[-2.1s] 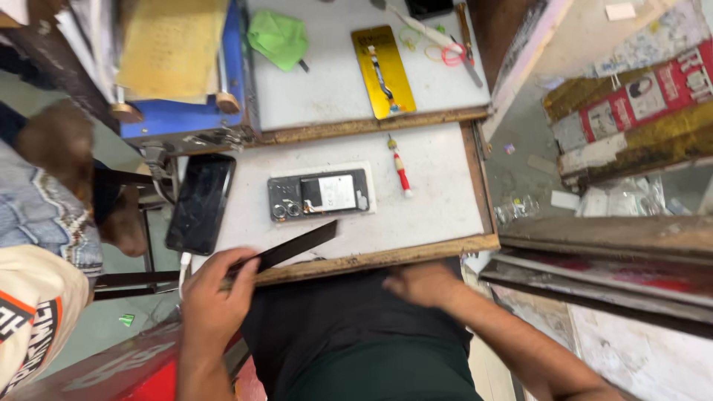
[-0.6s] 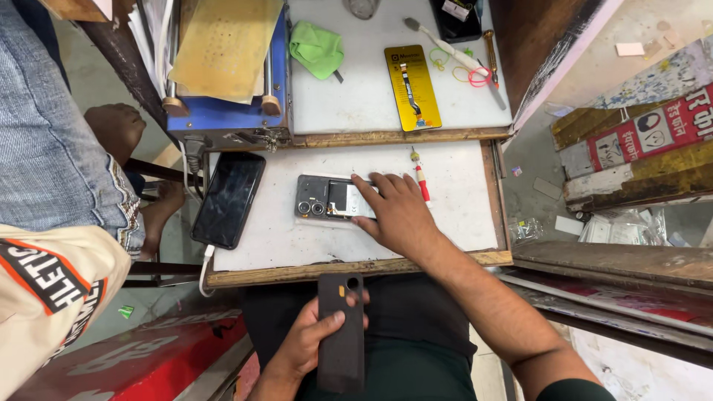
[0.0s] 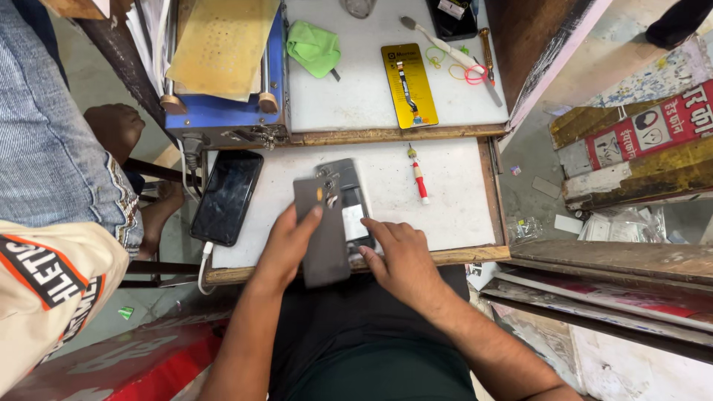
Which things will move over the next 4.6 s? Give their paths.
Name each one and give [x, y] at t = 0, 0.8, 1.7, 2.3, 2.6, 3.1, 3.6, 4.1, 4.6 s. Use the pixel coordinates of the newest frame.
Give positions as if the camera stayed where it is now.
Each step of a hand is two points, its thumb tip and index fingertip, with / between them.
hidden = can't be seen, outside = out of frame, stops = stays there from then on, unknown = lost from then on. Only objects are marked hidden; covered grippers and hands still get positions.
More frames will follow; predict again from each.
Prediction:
orange phone back cover: [322, 231] [330, 190] [337, 197] [346, 198] [349, 204] [351, 209] [368, 224] [385, 240] [383, 241]
opened phone body: [349, 208] [359, 197] [363, 199] [360, 203] [358, 205] [355, 208] [374, 217] [385, 228] [381, 234]
white Crown paper packet: [336, 210] [351, 195] stops
left hand: [317, 209]/[326, 200] [340, 204]/[325, 169] [349, 215]/[328, 182] [373, 211]/[352, 181] [353, 207]/[335, 179] [352, 186]/[347, 181] [362, 210]/[359, 203] [379, 234]/[369, 219] [368, 238]/[362, 231]
right hand: [364, 252]/[366, 220] [390, 195]/[385, 171] [382, 191]/[376, 170] [376, 196]/[375, 182] [369, 205]/[375, 184] [376, 196]/[385, 162] [387, 206]/[381, 193] [397, 210]/[391, 204] [394, 228]/[400, 198]

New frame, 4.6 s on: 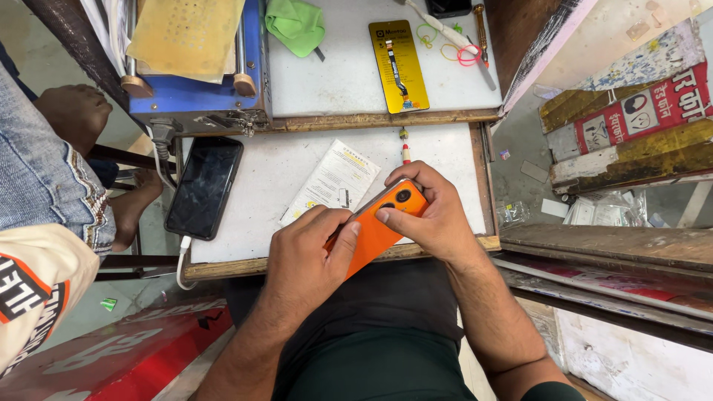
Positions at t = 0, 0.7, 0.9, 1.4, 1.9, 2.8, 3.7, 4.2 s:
orange phone back cover: [371, 228] [357, 232] [358, 238] [356, 240] [333, 215] [328, 209] [290, 207] [294, 198]
opened phone body: [368, 222] [363, 229] [364, 235] [363, 237] [339, 214] [332, 207] [310, 195] [315, 194]
left hand: [354, 226]/[349, 218] [353, 235]/[353, 219] [351, 240]/[356, 220] [352, 241]/[355, 222] [329, 218]/[335, 200] [331, 223]/[328, 195] [291, 204]/[294, 184] [293, 206]/[294, 183]
right hand: [382, 214]/[389, 183] [403, 198]/[383, 179] [405, 213]/[383, 184] [393, 217]/[386, 171] [376, 270]/[374, 206] [376, 246]/[374, 214] [338, 290]/[328, 270] [345, 281]/[357, 254]

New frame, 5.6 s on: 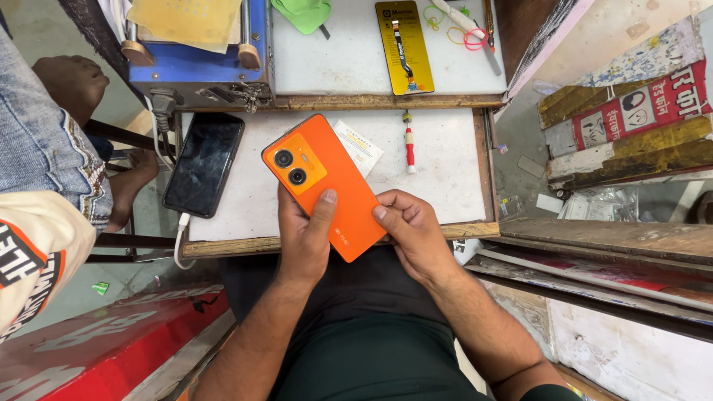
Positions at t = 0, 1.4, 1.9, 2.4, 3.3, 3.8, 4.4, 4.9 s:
opened phone body: [326, 188] [330, 170] [331, 164] [332, 165] [330, 166] [325, 168] [321, 170] [301, 183]
phone display panel with green backing: hidden [330, 168] [331, 162] [332, 163] [330, 164] [325, 166] [321, 167] [301, 182]
left hand: [329, 193]/[323, 164] [324, 172]/[314, 148] [294, 152]/[320, 136] [299, 154]/[323, 139] [302, 154]/[321, 140] [320, 161]/[318, 143] [313, 163]/[303, 138] [272, 192]/[255, 171]
right hand: [379, 209]/[367, 210] [371, 195]/[362, 160] [361, 186]/[358, 153] [343, 185]/[346, 147] [357, 198]/[354, 147] [356, 200]/[353, 157] [352, 188]/[355, 147] [373, 190]/[358, 148]

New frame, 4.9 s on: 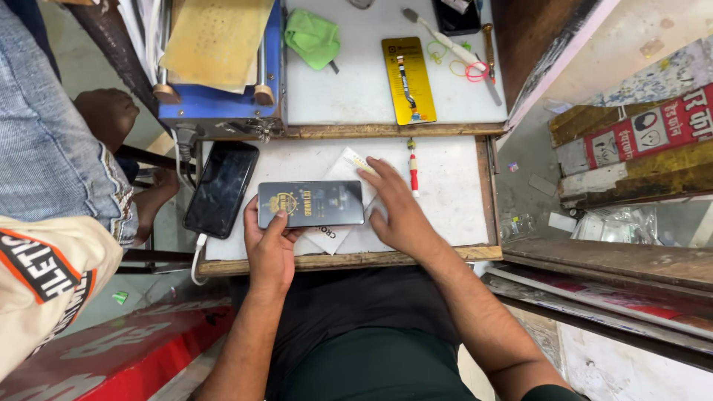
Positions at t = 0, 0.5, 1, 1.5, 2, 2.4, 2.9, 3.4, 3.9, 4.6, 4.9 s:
opened phone body: [311, 205] [319, 208] [338, 216] [328, 210] [307, 204] [308, 201] [318, 209] [314, 208] [310, 205] [330, 197] [299, 206]
phone display panel with green backing: [311, 204] [319, 207] [338, 215] [328, 209] [308, 205] [308, 201] [319, 209] [314, 208] [320, 206] [386, 202] [389, 204]
white Crown paper packet: [342, 199] [345, 187] [339, 235] [339, 235] [339, 235] [352, 221] [402, 214] [401, 204] stops
small red screwdriver: [413, 167] [413, 167] [413, 167] [413, 167] [413, 167] [413, 167] [434, 152] [438, 160] stops
left hand: [283, 214]/[268, 193] [302, 220]/[274, 190] [320, 247]/[287, 190] [315, 245]/[284, 193] [290, 238]/[257, 190] [292, 235]/[256, 188] [299, 244]/[270, 189] [295, 241]/[272, 189] [297, 242]/[287, 174] [314, 243]/[309, 171] [269, 238]/[255, 182]
right hand: [379, 213]/[364, 174] [354, 232]/[352, 176] [370, 244]/[365, 190] [362, 231]/[331, 185] [373, 246]/[347, 194] [401, 220]/[395, 211] [445, 193]/[436, 184] [338, 238]/[312, 193] [338, 240]/[334, 194] [374, 244]/[404, 169] [382, 248]/[411, 173]

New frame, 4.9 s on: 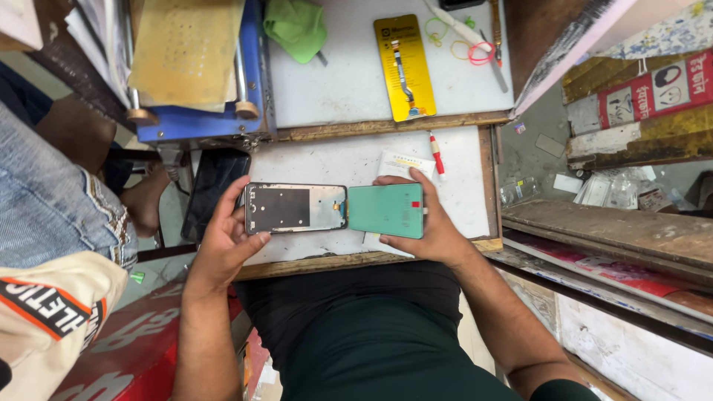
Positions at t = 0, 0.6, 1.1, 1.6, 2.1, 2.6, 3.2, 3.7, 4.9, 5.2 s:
phone display panel with green backing: [385, 209] [402, 209] stops
small red screwdriver: [437, 154] [437, 154] [437, 154] [437, 154] [437, 154] [437, 154] [454, 143] stops
left hand: [268, 238]/[249, 180] [275, 232]/[248, 185] [317, 237]/[317, 191] [315, 235]/[314, 186] [250, 233]/[238, 217] [262, 232]/[249, 215] [258, 218]/[250, 210] [224, 197]/[215, 189] [250, 124]/[238, 124] [250, 122]/[240, 124]
right hand: [382, 242]/[409, 168] [440, 213]/[445, 174] [445, 205]/[449, 187] [451, 174]/[458, 171] [475, 168]/[473, 164] [447, 193]/[441, 183] [458, 162]/[460, 153] [412, 204]/[408, 198] [304, 255]/[298, 243] [305, 253]/[300, 242]

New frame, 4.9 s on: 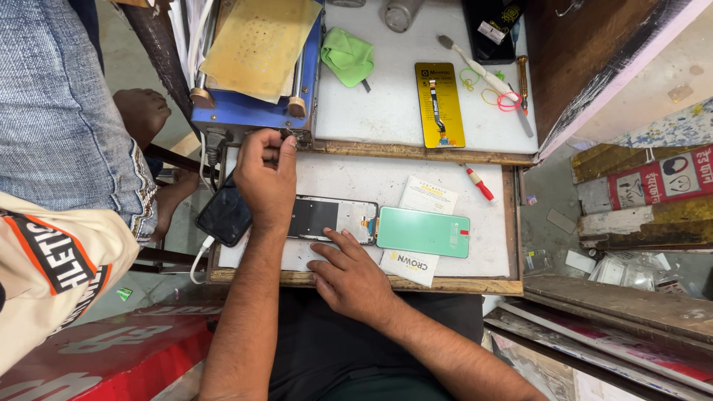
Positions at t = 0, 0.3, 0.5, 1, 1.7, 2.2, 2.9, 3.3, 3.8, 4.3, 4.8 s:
left hand: [291, 138]/[281, 137] [292, 136]/[283, 136] [290, 136]/[281, 137] [278, 185]/[276, 178] [272, 224]/[269, 216] [275, 225]/[273, 218] stops

